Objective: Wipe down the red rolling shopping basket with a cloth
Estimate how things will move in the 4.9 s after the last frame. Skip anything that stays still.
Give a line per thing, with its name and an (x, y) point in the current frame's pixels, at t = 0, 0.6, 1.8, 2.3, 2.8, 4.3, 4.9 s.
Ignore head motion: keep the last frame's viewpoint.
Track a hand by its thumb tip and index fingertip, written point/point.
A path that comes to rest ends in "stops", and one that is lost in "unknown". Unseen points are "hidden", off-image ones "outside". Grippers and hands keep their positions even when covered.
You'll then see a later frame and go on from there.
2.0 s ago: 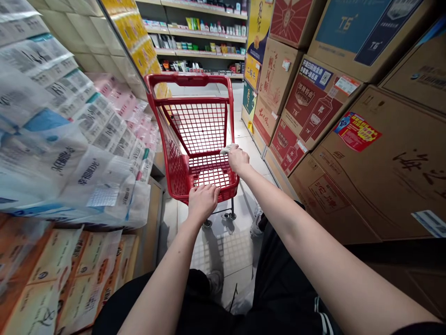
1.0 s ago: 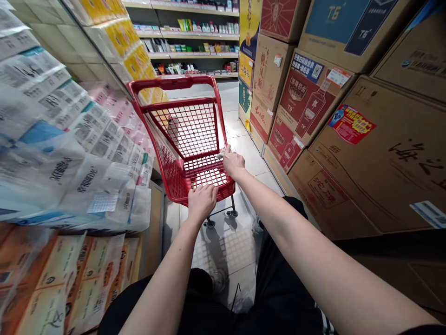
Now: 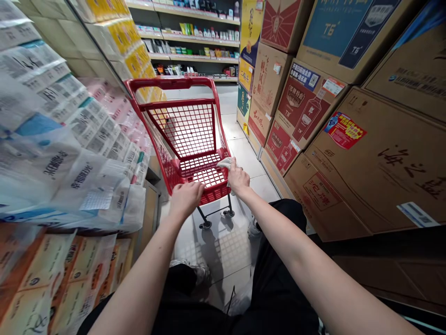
light grey cloth: (225, 164) (227, 166) (208, 187) (226, 180) (228, 180) (227, 178) (201, 188)
left hand: (206, 186)/(202, 191) (203, 184)/(197, 196) (205, 185)/(200, 195) (209, 184)/(204, 195) (211, 187)/(207, 196) (206, 194)/(206, 195) (206, 193)/(200, 180)
right hand: (232, 170)/(235, 156) (229, 174)/(231, 167) (212, 190)/(213, 185) (228, 183)/(230, 178) (230, 184)/(232, 178) (230, 182)/(233, 176) (201, 184)/(203, 183)

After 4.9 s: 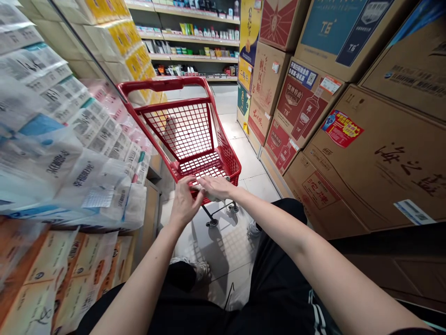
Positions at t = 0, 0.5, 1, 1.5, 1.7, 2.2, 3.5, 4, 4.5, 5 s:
red rolling shopping basket: (188, 146) (187, 148) (187, 148) (190, 147) (191, 146) (193, 145) (197, 147) (199, 146) (198, 145) (201, 143)
light grey cloth: (199, 186) (225, 185) (202, 197) (207, 192) (200, 199) (191, 202) (197, 194) (201, 186) (224, 185) (219, 188)
left hand: (203, 191)/(197, 178) (219, 189)/(219, 189) (196, 199)/(198, 198) (205, 194)/(208, 192) (198, 197)/(204, 191) (191, 196)/(194, 191) (198, 185)/(200, 185) (191, 167)/(195, 167) (202, 194)/(200, 197) (205, 190)/(202, 193)
right hand: (199, 182)/(201, 182) (221, 170)/(230, 176) (215, 176)/(226, 182) (217, 179)/(223, 184) (215, 180)/(224, 185) (214, 179)/(224, 186) (218, 176)/(226, 183) (210, 185)/(207, 166) (234, 175)/(229, 171) (221, 186)/(221, 180)

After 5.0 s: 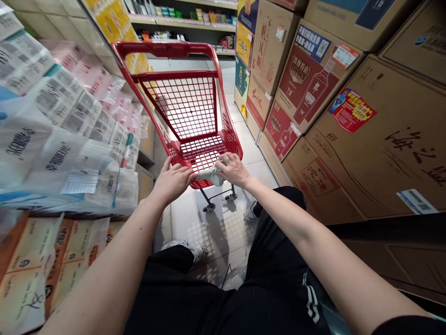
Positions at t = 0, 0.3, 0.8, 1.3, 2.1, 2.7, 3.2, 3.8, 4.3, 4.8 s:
light grey cloth: (213, 174) (226, 162) (228, 182) (225, 179) (235, 173) (235, 170) (219, 182) (218, 184) (214, 182) (232, 152)
left hand: (197, 177)/(194, 180) (202, 172)/(199, 176) (202, 167)/(199, 173) (202, 168)/(198, 174) (203, 170)/(199, 175) (204, 169)/(201, 174) stops
right hand: (215, 173)/(215, 165) (232, 165)/(227, 162) (232, 181)/(234, 180) (229, 168)/(229, 168) (242, 171)/(240, 169) (234, 173)/(232, 169) (217, 182)/(216, 179) (220, 184)/(218, 180) (218, 180)/(216, 176) (237, 156)/(235, 152)

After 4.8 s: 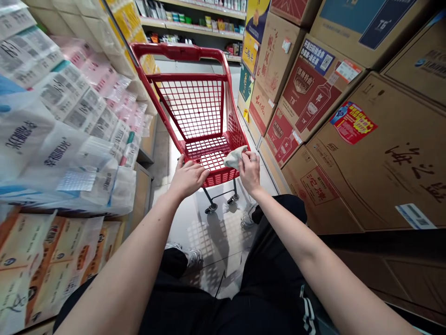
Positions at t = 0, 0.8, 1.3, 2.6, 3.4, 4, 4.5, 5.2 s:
red rolling shopping basket: (199, 123) (200, 122) (203, 122) (192, 121) (179, 122) stops
light grey cloth: (235, 157) (236, 164) (218, 174) (222, 168) (232, 159) (232, 163) (238, 163) (231, 176)
left hand: (209, 172)/(206, 178) (208, 168)/(209, 156) (212, 168)/(211, 154) (219, 173)/(214, 174) (219, 172)/(214, 175) (222, 171)/(215, 167) (226, 169)/(220, 167) (223, 164)/(220, 168)
right hand: (240, 162)/(237, 157) (244, 164)/(240, 160) (224, 170)/(221, 167) (229, 168)/(223, 161) (237, 159)/(229, 153) (238, 165)/(231, 158) (242, 163)/(241, 159) (229, 174)/(231, 174)

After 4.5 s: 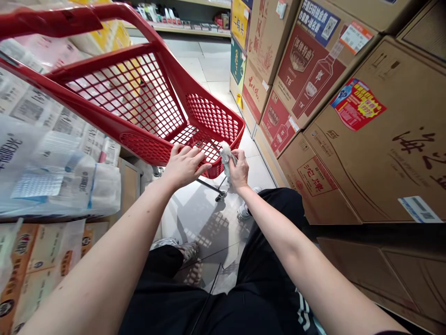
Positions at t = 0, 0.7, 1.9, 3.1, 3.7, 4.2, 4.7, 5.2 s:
red rolling shopping basket: (148, 112) (145, 110) (135, 112) (139, 110) (139, 112) (133, 118) stops
light grey cloth: (226, 158) (219, 173) (221, 150) (204, 154) (214, 152) (231, 155) (181, 149) (246, 146)
left hand: (211, 166)/(204, 163) (206, 161)/(205, 165) (208, 156)/(212, 147) (188, 150)/(182, 148) (211, 152)/(207, 152) (169, 151)/(163, 152) (176, 152)/(172, 153) (181, 149)/(176, 151)
right hand: (230, 158)/(229, 153) (217, 170)/(219, 171) (225, 154)/(223, 150) (212, 155)/(212, 155) (221, 152)/(222, 152) (232, 158)/(238, 154) (191, 148)/(193, 149) (248, 146)/(251, 144)

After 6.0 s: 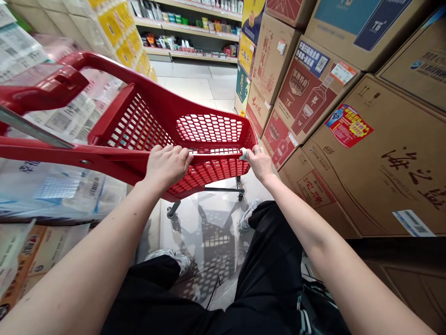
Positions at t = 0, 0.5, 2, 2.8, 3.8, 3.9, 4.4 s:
light grey cloth: (245, 154) (219, 156) (225, 162) (218, 167) (220, 163) (218, 162) (223, 169)
left hand: (192, 158)/(187, 159) (179, 160)/(174, 157) (206, 165)/(210, 146) (209, 165)/(210, 146) (203, 167)/(201, 149) (203, 167)/(200, 149) (198, 169)/(196, 152)
right hand: (250, 155)/(250, 154) (226, 157)/(223, 152) (227, 168)/(226, 165) (220, 170)/(218, 168) (221, 165)/(218, 162) (219, 165)/(218, 162) (223, 173)/(221, 169)

